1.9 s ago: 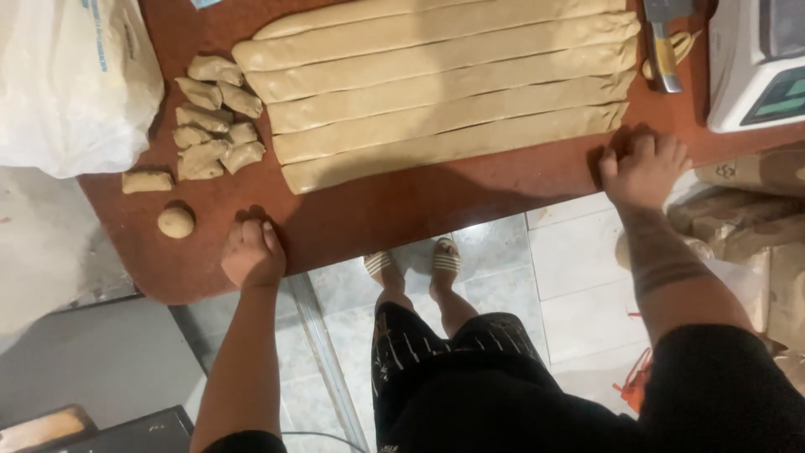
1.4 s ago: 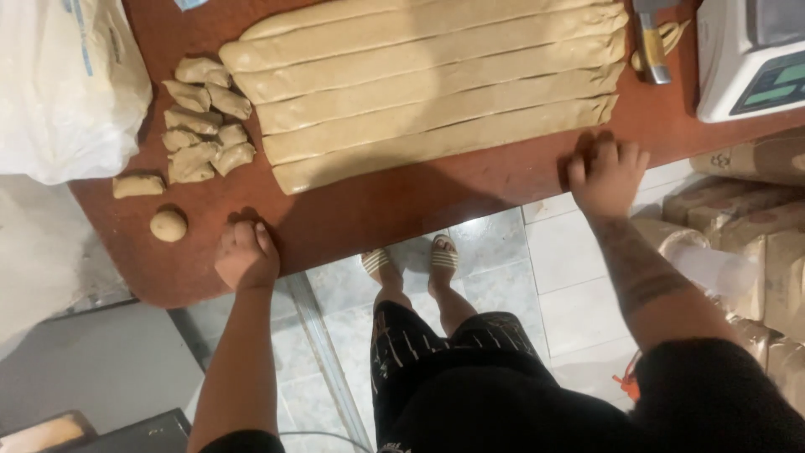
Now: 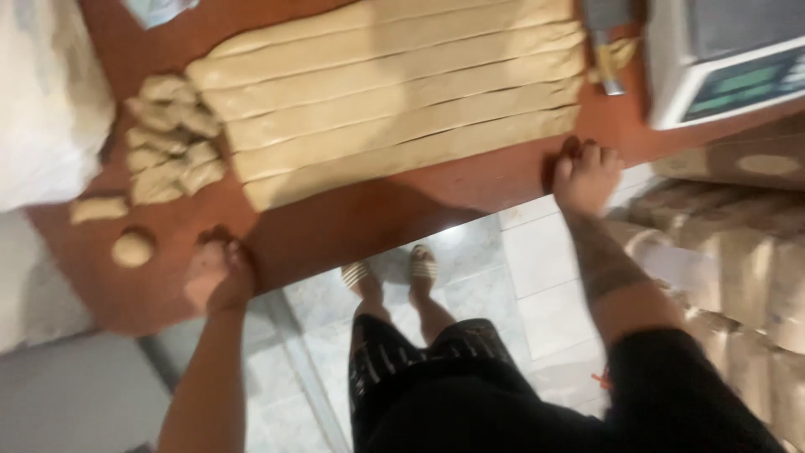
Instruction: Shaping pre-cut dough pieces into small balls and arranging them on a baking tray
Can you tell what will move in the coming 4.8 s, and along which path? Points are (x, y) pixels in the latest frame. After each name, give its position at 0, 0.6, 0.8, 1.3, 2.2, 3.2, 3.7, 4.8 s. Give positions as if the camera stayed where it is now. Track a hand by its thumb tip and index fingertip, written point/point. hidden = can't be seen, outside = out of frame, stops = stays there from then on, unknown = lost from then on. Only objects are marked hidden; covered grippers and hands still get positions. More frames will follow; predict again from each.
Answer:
round dough ball: (132, 248) (132, 248) (132, 248) (132, 248) (132, 248) (132, 248) (135, 244) outside
round dough ball: hidden hidden hidden hidden (547, 232) (159, 287) (161, 325) outside
left hand: (233, 245)/(220, 250) (231, 242)/(222, 248) (235, 242)/(230, 245) (233, 239)/(218, 247) (321, 264)/(312, 247) (159, 293)/(151, 283) (165, 334)/(147, 322) outside
right hand: (555, 171)/(569, 164) (530, 164)/(545, 149) (526, 153)/(541, 142) (532, 158)/(545, 149) (621, 195)/(567, 200) (256, 297)/(284, 271) (142, 237)/(148, 209) outside

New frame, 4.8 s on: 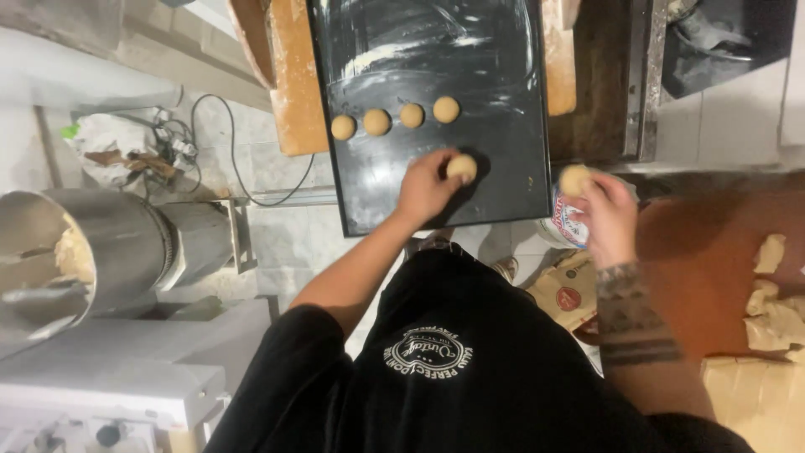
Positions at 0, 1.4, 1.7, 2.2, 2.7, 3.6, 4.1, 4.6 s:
round dough ball: (575, 181) (512, 90) (509, 79) (506, 75) (502, 71) (508, 86) (521, 90) (521, 90)
round dough ball: (462, 169) (479, 93) (479, 93) (475, 94) (467, 91) (476, 94) (476, 94) (468, 92)
left hand: (462, 178)/(460, 154) (432, 73)/(439, 63) (390, 88)/(401, 79) (346, 95)/(352, 89) (328, 103)/(333, 96) (394, 122)/(390, 90) (436, 116)/(438, 82) (434, 117)/(439, 83)
right hand: (584, 180)/(589, 175) (521, 94)/(525, 83) (520, 79)/(521, 71) (474, 106)/(480, 74) (452, 103)/(454, 71) (491, 112)/(512, 63) (485, 127)/(505, 93) (469, 106)/(463, 76)

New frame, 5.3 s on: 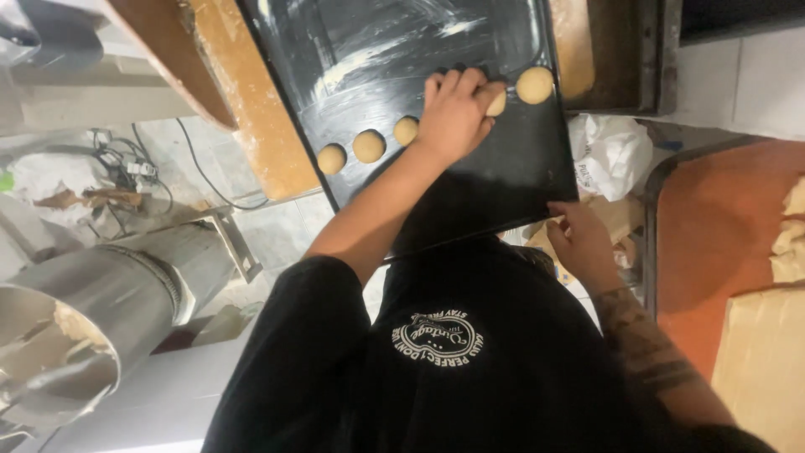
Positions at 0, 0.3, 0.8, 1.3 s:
round dough ball: (494, 101) (495, 103) (505, 106) (515, 137)
left hand: (489, 122)/(500, 86) (492, 122)/(488, 87) (499, 126)/(491, 87) (531, 296)/(551, 268)
right hand: (551, 223)/(549, 204) (580, 253)/(583, 237) (565, 352)/(566, 351) (619, 356)/(612, 346)

